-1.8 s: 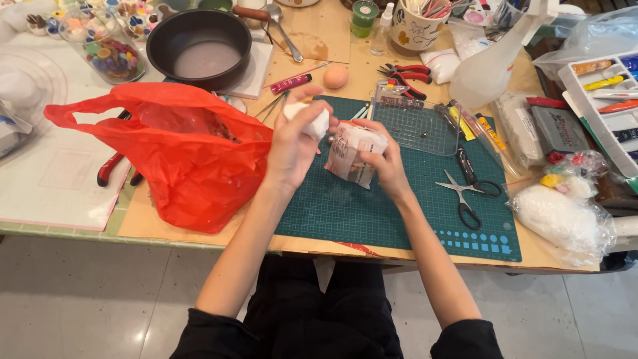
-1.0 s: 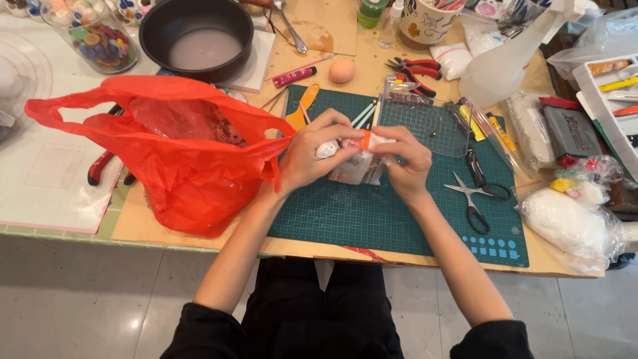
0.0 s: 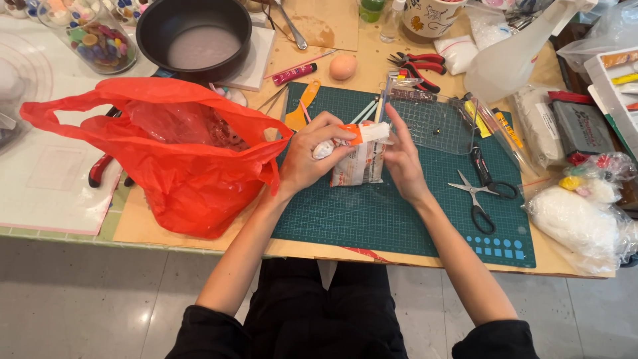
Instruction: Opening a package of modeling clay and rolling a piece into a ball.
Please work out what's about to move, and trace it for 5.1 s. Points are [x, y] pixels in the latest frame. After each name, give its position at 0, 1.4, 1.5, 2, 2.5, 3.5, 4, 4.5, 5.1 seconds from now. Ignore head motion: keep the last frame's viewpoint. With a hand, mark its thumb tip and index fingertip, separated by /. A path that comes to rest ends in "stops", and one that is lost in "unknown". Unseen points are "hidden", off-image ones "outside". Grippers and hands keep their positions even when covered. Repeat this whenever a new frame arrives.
orange and white clay package: [359, 155] [305, 162] [304, 166] [279, 156] stops
white clay lump: [323, 150] [282, 109] [304, 102] [372, 94] [362, 107] [381, 116] [389, 109] [381, 115] [396, 105]
red plastic bag: [182, 155] [167, 133] [160, 131] [161, 122] stops
left hand: [351, 151]/[352, 139] [309, 89]/[299, 67] [305, 81]/[301, 63] [358, 69]/[378, 69] [348, 78]/[368, 91] [378, 98]/[381, 105] [397, 123]/[390, 86] [379, 93]/[379, 96] [389, 101]/[398, 88]
right hand: [382, 154]/[386, 105] [278, 196]/[271, 185] [265, 191]/[257, 179] [394, 110]/[405, 78] [356, 130]/[375, 86] [384, 111]/[384, 110] [410, 109]/[391, 100] [380, 121]/[377, 106] [401, 103]/[389, 92]

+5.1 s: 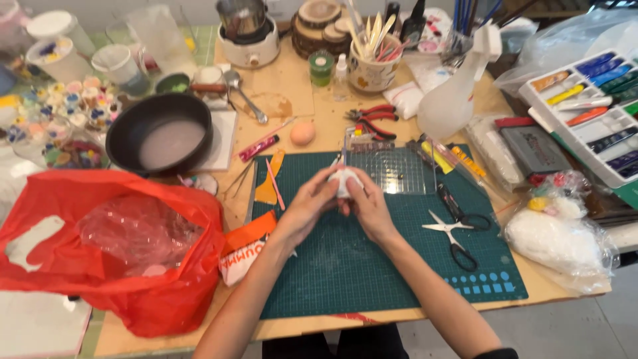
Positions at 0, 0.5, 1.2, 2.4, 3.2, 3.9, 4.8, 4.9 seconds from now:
white clay lump: [345, 182] [334, 185] [338, 182] [333, 200] [346, 200] [335, 203] [340, 201] [340, 200]
left hand: [335, 183]/[344, 166] [340, 187]/[346, 182] [346, 205]/[331, 162] [342, 203]/[332, 200] [347, 217]/[338, 180] [328, 210]/[327, 205] [346, 213]/[343, 187] [342, 209]/[340, 190]
right hand: [349, 180]/[338, 170] [343, 186]/[329, 177] [345, 180]/[332, 162] [339, 181]/[331, 194] [355, 182]/[343, 187] [345, 188]/[336, 209] [351, 179]/[340, 194] [350, 180]/[340, 197]

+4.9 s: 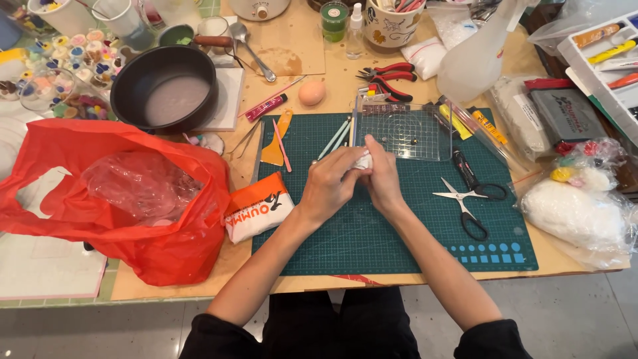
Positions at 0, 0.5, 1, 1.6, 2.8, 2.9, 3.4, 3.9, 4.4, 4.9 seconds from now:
white clay lump: [362, 160] [346, 152] [351, 153] [308, 128] [310, 123] [317, 125] [312, 127] [334, 147] [308, 153] [329, 133]
white clay piece: hidden hidden hidden [353, 163] [322, 181] [317, 184] [314, 188] [316, 186] stops
left hand: [364, 170]/[364, 148] [352, 149]/[352, 148] [348, 155]/[351, 145] [311, 129]/[314, 113] [295, 118]/[313, 101] [302, 119]/[321, 97] [312, 124]/[325, 127] [351, 142]/[351, 128] [297, 122]/[306, 158] [329, 132]/[341, 130]
right hand: [373, 138]/[361, 157] [364, 142]/[354, 158] [363, 139]/[350, 156] [334, 161]/[331, 163] [329, 168]/[318, 170] [312, 188]/[312, 173] [311, 203]/[312, 177] [372, 129]/[338, 133] [374, 129]/[335, 129] [364, 137]/[344, 122]

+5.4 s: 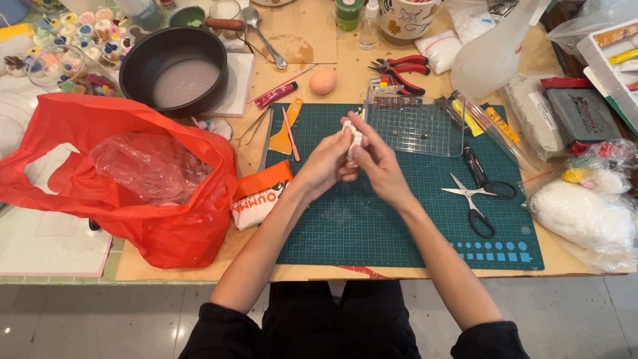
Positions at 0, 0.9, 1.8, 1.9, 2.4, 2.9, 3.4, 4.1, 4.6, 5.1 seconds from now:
white clay lump: [352, 139] [359, 129] [371, 137] [368, 138] [365, 135] [377, 139] [363, 147] [370, 132] [372, 124] [372, 132]
left hand: [344, 126]/[364, 142] [348, 123]/[365, 128] [370, 147]/[369, 129] [371, 151]/[365, 136] [374, 161]/[364, 141] [364, 150]/[365, 120] [369, 145]/[372, 139] [373, 122]/[384, 102] [377, 130]/[387, 117] [374, 137]/[377, 120]
right hand: [353, 148]/[353, 112] [361, 142]/[353, 121] [387, 127]/[367, 119] [383, 128]/[364, 121] [385, 127]/[360, 120] [369, 143]/[362, 143] [388, 130]/[355, 154] [379, 134]/[363, 135] [380, 131]/[368, 126] [393, 124]/[369, 129]

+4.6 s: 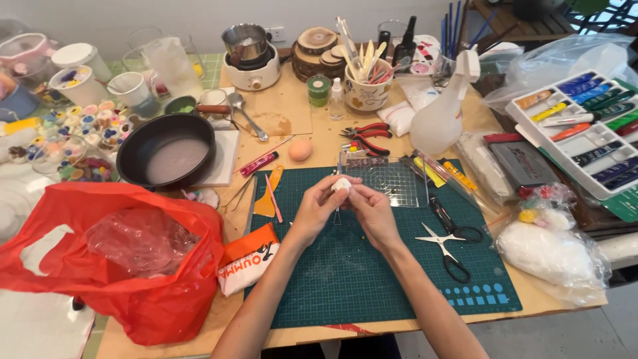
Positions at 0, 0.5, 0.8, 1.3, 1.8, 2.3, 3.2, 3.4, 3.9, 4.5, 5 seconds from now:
left hand: [346, 191]/[354, 180] [345, 197]/[346, 183] [340, 197]/[346, 174] [344, 194]/[345, 185] [347, 206]/[344, 176] [346, 196]/[352, 192] [338, 191]/[349, 176] [338, 194]/[352, 188] [342, 194]/[345, 195] [341, 191]/[358, 191] [321, 175]/[314, 161]
right hand: [350, 192]/[339, 188] [361, 185]/[341, 191] [358, 187]/[342, 185] [357, 186]/[332, 192] [348, 190]/[330, 193] [349, 192]/[339, 212] [350, 189]/[336, 200] [350, 188]/[336, 208] [356, 183]/[328, 201] [346, 190]/[340, 209] [428, 167]/[430, 164]

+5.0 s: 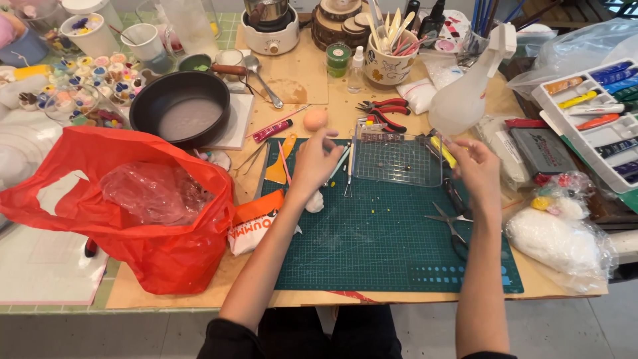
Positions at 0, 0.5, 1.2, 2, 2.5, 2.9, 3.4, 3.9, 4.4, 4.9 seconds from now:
clear gridded acrylic board: [398, 159] [399, 158] [409, 156] [416, 136] [384, 117] [381, 111] [383, 105] stops
bunch of sculpting tools: [343, 165] [356, 156] [350, 140] [307, 129] stops
small clear spray bottle: [356, 70] [356, 70] [356, 70] [356, 70] [356, 70] [356, 70] [356, 70] [360, 56] [364, 46] [351, 45]
left hand: [339, 145]/[333, 131] [353, 178]/[346, 139] [337, 149]/[346, 132] [361, 130]/[349, 120] [323, 102]/[319, 90] [335, 111]/[333, 103] [335, 152]/[339, 144] [364, 59]/[365, 56] [362, 62]/[357, 62] [338, 48]/[338, 44]
right hand: [452, 146]/[453, 143] [436, 167]/[443, 163] [453, 159]/[453, 160] [461, 142]/[459, 143] [432, 126]/[433, 130] [422, 111]/[425, 116] [424, 104]/[433, 104] [387, 142]/[390, 142] [430, 130]/[410, 152] [383, 147]/[378, 138]

